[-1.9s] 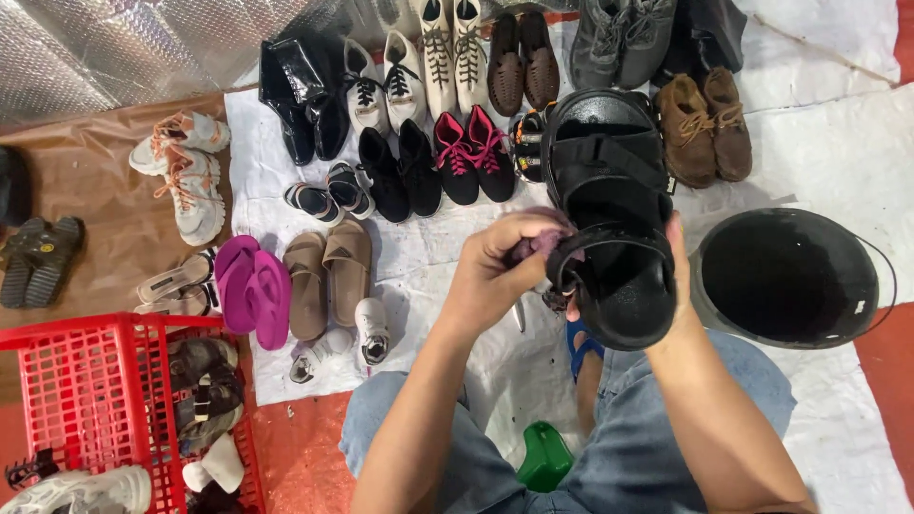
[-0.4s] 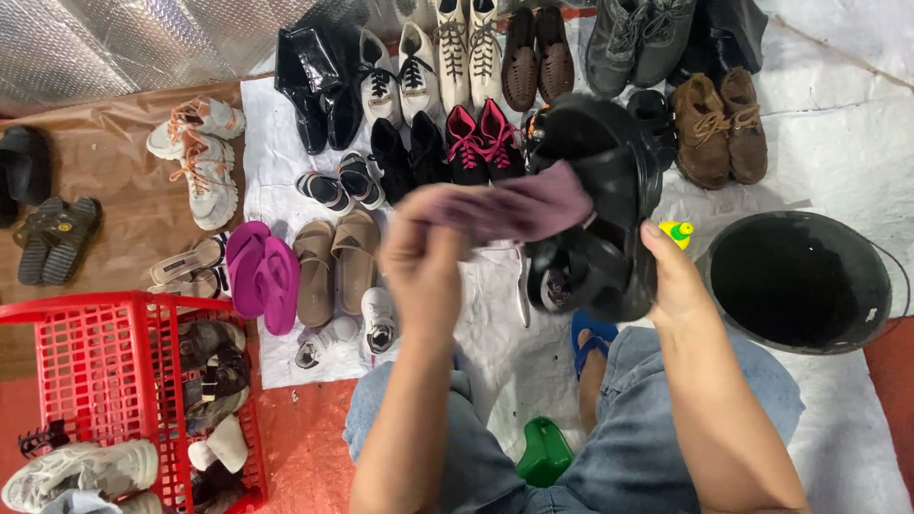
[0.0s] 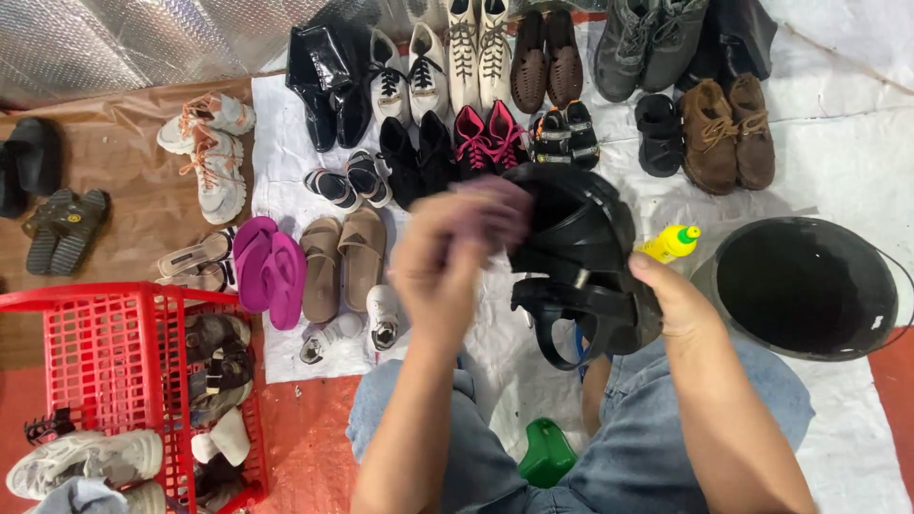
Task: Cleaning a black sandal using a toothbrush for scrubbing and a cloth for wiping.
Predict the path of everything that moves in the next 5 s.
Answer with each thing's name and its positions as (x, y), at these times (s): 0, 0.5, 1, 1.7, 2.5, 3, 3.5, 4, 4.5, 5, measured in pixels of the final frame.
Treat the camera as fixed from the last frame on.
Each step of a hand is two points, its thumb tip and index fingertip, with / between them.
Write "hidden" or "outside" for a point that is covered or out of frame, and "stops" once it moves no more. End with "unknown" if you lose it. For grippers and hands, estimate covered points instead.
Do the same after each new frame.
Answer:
black strapped sandal: (583, 260) (585, 269) (592, 269) (589, 283) (674, 177) (597, 221) (649, 187) (675, 168) (681, 152) (706, 151)
purple cloth: (493, 208) (543, 234) (465, 223) (485, 222) (541, 219) (536, 185) (602, 227) (615, 237) (599, 210) (597, 246)
left hand: (483, 228)/(485, 210) (532, 240)/(547, 208) (435, 224)/(422, 193) (496, 228)/(495, 195) (539, 218)/(527, 191) (544, 200)/(546, 160) (603, 227)/(606, 206) (677, 289)/(697, 276) (664, 260)/(676, 247) (615, 249)/(616, 232)
right hand: (651, 268)/(631, 258) (633, 267)/(610, 265) (658, 265)/(629, 260) (653, 286)/(614, 261) (712, 173)/(642, 154) (655, 223)/(624, 220) (695, 186)/(673, 192) (732, 177)/(690, 186) (719, 179)/(655, 162) (727, 177)/(674, 140)

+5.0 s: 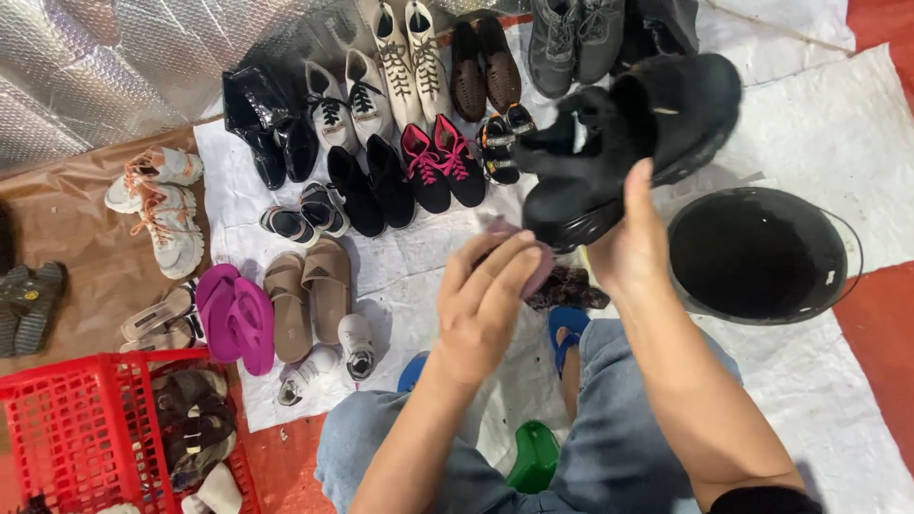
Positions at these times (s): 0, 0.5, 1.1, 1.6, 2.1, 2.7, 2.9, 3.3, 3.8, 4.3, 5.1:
black strapped sandal: (628, 146) (605, 156) (562, 234) (576, 207) (548, 206) (527, 210) (521, 218) (514, 215) (549, 179) (589, 159) (630, 144)
purple cloth: (526, 257) (542, 294) (413, 239) (484, 284) (382, 250) (467, 264) (470, 260) (479, 254) (529, 271) (527, 271) (543, 309)
left hand: (544, 257)/(540, 242) (541, 284)/(551, 280) (456, 237)/(423, 207) (526, 295)/(526, 262) (417, 250)/(399, 235) (525, 255)/(521, 229) (517, 245)/(513, 230) (512, 247)/(507, 238) (539, 266)/(541, 259) (550, 269)/(557, 259) (586, 306)/(601, 272)
right hand: (648, 169)/(600, 138) (668, 173)/(616, 154) (636, 187)/(593, 179) (627, 200)/(588, 199) (610, 219)/(581, 217) (557, 228)/(559, 228) (546, 243)/(535, 237) (543, 236)/(535, 223) (596, 217)/(578, 221) (637, 198)/(584, 180) (650, 203)/(622, 164)

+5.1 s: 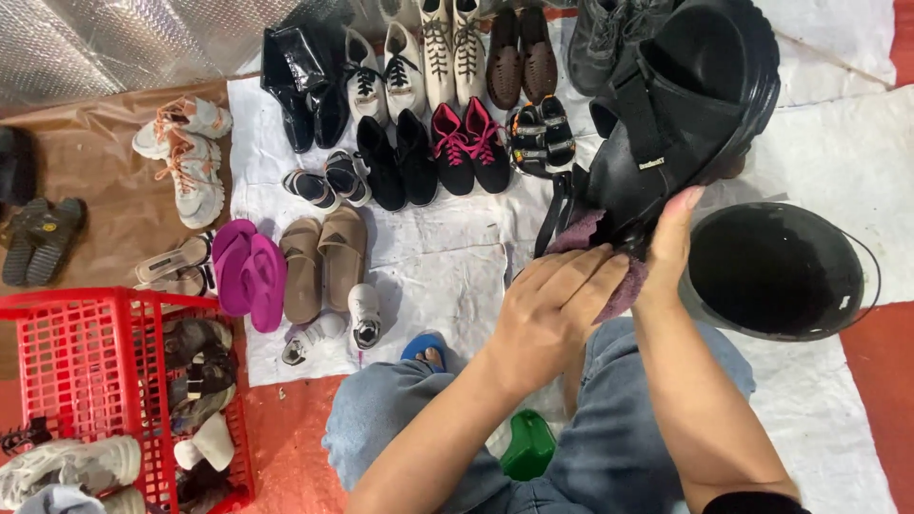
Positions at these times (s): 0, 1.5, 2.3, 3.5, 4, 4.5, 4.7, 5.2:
black strapped sandal: (674, 136) (620, 205) (460, 258) (395, 269) (384, 244) (404, 217) (414, 200) (465, 192)
purple cloth: (600, 260) (48, 377) (96, 373) stops
white and purple toothbrush: (507, 266) (507, 266) hidden (513, 280) (586, 178) (736, 304) (750, 289) (782, 309)
left hand: (616, 285)/(635, 254) (106, 369)/(64, 362) (437, 266)/(433, 231) (381, 296)/(377, 279) (352, 256)/(375, 254) (359, 241)/(376, 237) (371, 226)/(384, 223) (446, 217)/(458, 183)
right hand: (688, 195)/(662, 156) (667, 206)/(649, 189) (529, 246)/(507, 249) (513, 309)/(520, 309) (612, 211)/(618, 212) (747, 306)/(758, 311) (772, 299)/(783, 298) (784, 368)/(786, 345)

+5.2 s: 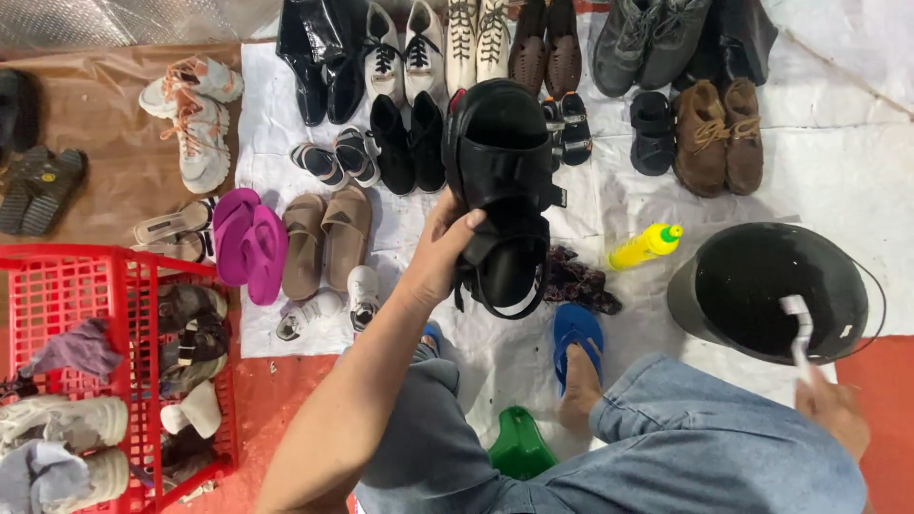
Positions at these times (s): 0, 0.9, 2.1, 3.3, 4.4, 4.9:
black strapped sandal: (500, 193) (493, 228) (528, 266) (524, 250) (522, 231) (478, 195)
white and purple toothbrush: (801, 340) (707, 181) (666, 194) (630, 213) (691, 167) (631, 260)
left hand: (478, 218)/(491, 182) (467, 224)/(488, 211) (502, 261)/(523, 245) (495, 240)/(519, 228) (492, 219)/(515, 224) (443, 189)/(469, 171)
right hand: (794, 399)/(799, 376) (739, 233)/(743, 203) (714, 235)/(712, 208) (700, 241)/(694, 215) (720, 233)/(720, 202) (700, 299)/(685, 266)

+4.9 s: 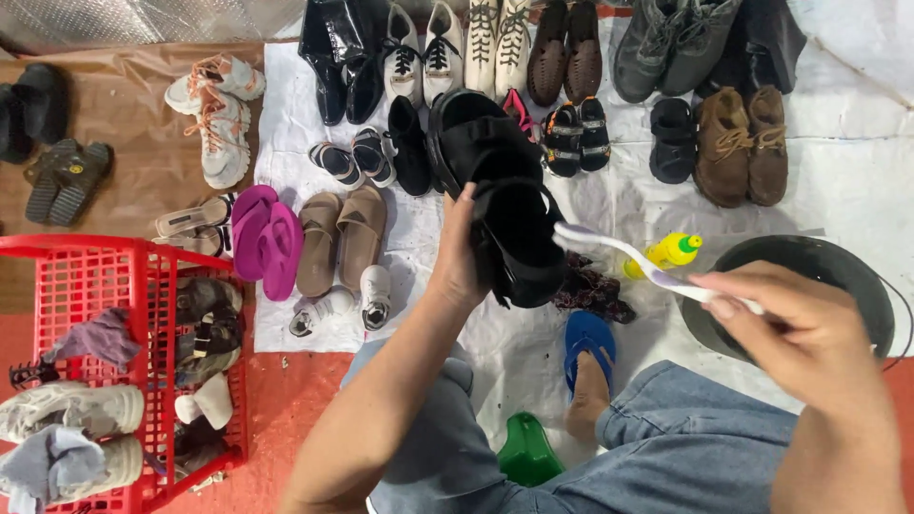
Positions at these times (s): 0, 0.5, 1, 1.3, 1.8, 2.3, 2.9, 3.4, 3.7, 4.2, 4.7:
black strapped sandal: (497, 197) (534, 197) (504, 182) (541, 200) (529, 196) (518, 191) (461, 171) (459, 173) (459, 178) (495, 200) (484, 200)
white and purple toothbrush: (650, 268) (593, 230) (605, 266) (582, 215) (561, 220) (576, 205) (602, 263) (618, 267) (681, 249) (587, 256) (583, 206)
left hand: (463, 189)/(488, 173) (508, 185)/(503, 161) (455, 166)/(491, 152) (511, 185)/(512, 170) (502, 184)/(502, 168) (483, 168)/(488, 152) (426, 166)/(451, 136) (421, 159)/(478, 126) (405, 165)/(484, 137) (451, 161)/(503, 132) (427, 208)/(459, 184)
right hand: (720, 311)/(705, 277) (626, 277)/(628, 256) (652, 298)/(645, 283) (607, 251)/(612, 249) (588, 257)/(594, 253) (607, 261)/(613, 254) (646, 299)/(641, 271) (676, 298)/(669, 266) (739, 283)/(734, 254) (631, 268)/(623, 244) (610, 257)/(605, 225)

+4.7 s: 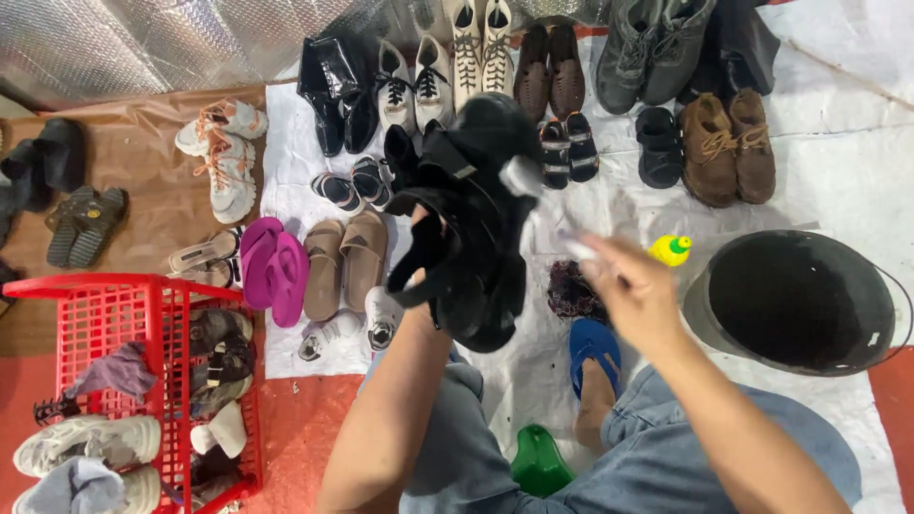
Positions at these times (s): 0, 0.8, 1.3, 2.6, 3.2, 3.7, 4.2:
black strapped sandal: (468, 221) (439, 192) (498, 202) (549, 234) (532, 217) (528, 214) (497, 198)
white and purple toothbrush: (557, 221) (528, 292) (647, 168) (624, 191) (622, 187) (554, 206) (527, 241)
left hand: (415, 232)/(444, 207) (422, 199)/(442, 176) (441, 200)/(465, 173) (551, 260)/(546, 216) (514, 224)/(523, 209) (466, 196)/(516, 183) (439, 191)/(461, 163)
right hand: (587, 267)/(579, 238) (561, 317)/(552, 292) (655, 231)/(649, 206) (665, 241)/(662, 209) (667, 248)/(664, 218) (623, 248)/(606, 214) (603, 277)/(578, 244)

